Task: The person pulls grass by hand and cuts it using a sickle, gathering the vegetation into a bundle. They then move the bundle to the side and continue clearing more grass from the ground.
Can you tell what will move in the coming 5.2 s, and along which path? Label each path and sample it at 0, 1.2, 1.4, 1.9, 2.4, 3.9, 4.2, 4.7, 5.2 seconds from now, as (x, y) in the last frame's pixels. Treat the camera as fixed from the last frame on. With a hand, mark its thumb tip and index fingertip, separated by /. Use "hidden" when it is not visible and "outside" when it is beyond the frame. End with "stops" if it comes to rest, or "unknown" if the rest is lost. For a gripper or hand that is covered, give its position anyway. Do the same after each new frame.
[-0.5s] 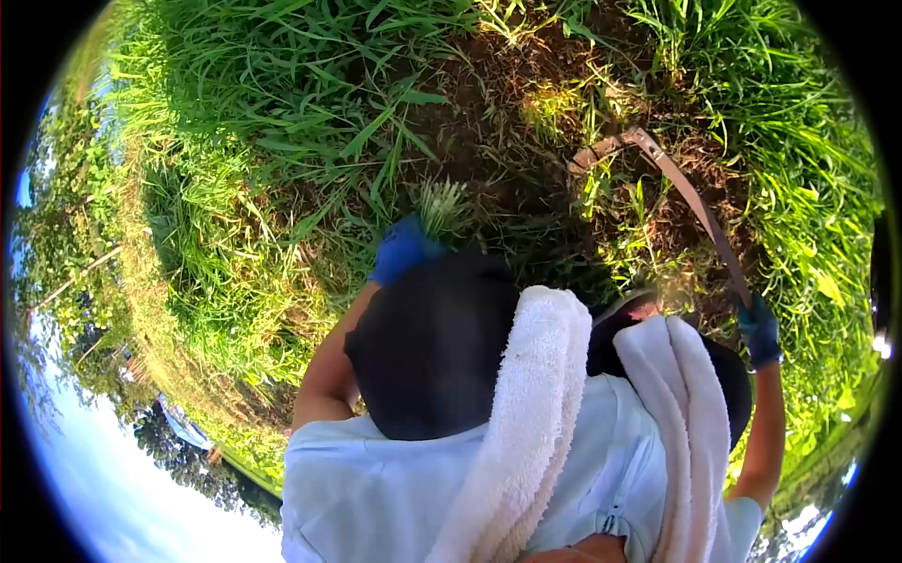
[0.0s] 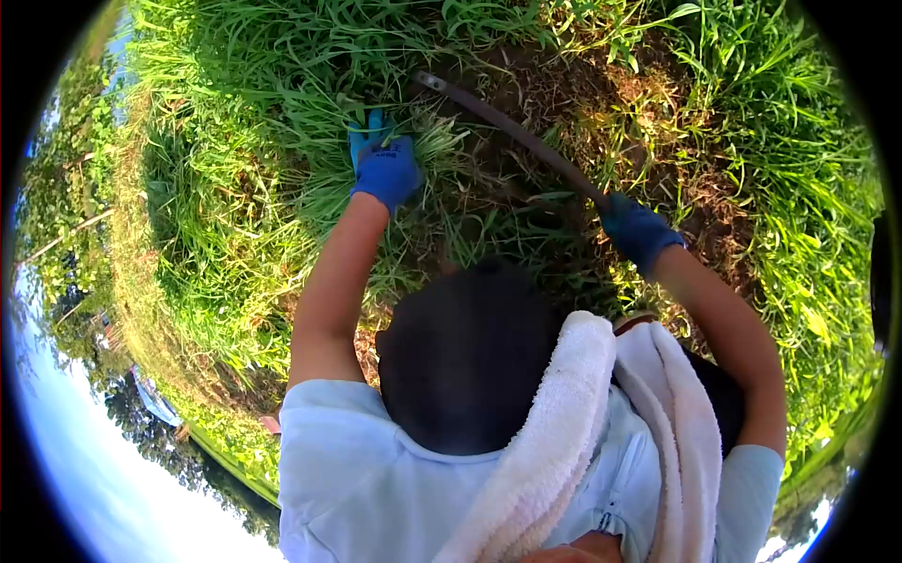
long-handled sickle: (514, 131) (645, 172) (572, 175) (652, 182) (726, 203) (502, 110) (507, 128) (702, 131) (641, 121)
bundle of cut grass: (411, 163) (483, 178) (460, 188) (406, 147) (444, 96) hidden hidden hidden hidden
small handful of leafy grass: hidden hidden hidden hidden hidden (356, 141) (369, 159) (456, 118) (581, 42)
left hand: (413, 167)/(406, 145) (490, 164)/(498, 161) (468, 164)/(485, 163) (395, 100)/(406, 96) (408, 48)/(416, 37) (347, 127)/(342, 121) (332, 137)/(340, 135) (470, 121)/(473, 110) (564, 47)/(561, 44)
right hand: (611, 210)/(618, 205) (714, 288)/(718, 280) (665, 270)/(672, 266) (718, 279)/(724, 276) (749, 349)/(751, 353) (591, 200)/(610, 189) (607, 215)/(615, 209) (762, 271)/(767, 274) (660, 222)/(666, 227)

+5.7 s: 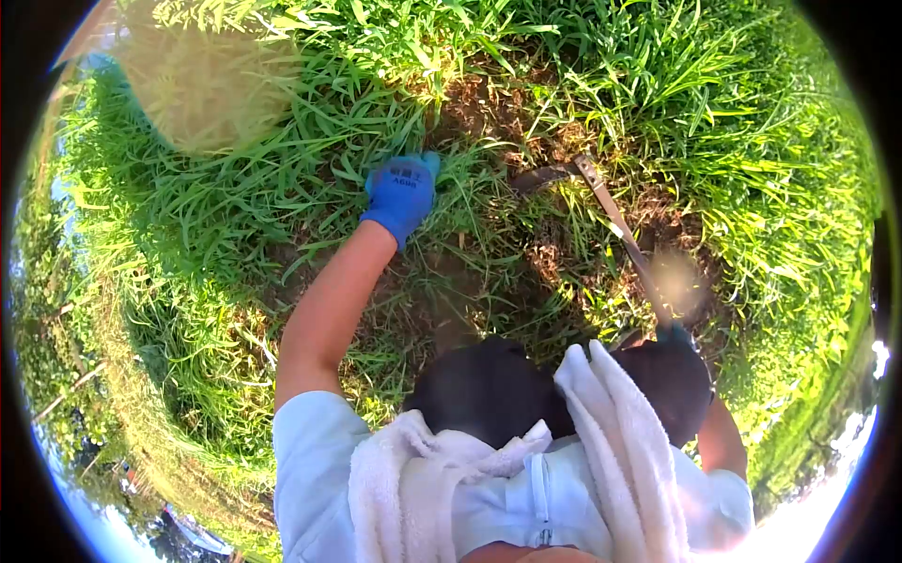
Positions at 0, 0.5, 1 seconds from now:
long-handled sickle: (613, 211) (532, 161) (645, 89)
small handful of leafy grass: (451, 190) (426, 182) (514, 128)
left hand: (415, 178)/(419, 167) (403, 166)/(395, 160) (491, 133)/(504, 114)
right hand: (649, 334)/(654, 333) (612, 265)/(619, 261) (664, 196)/(667, 203)

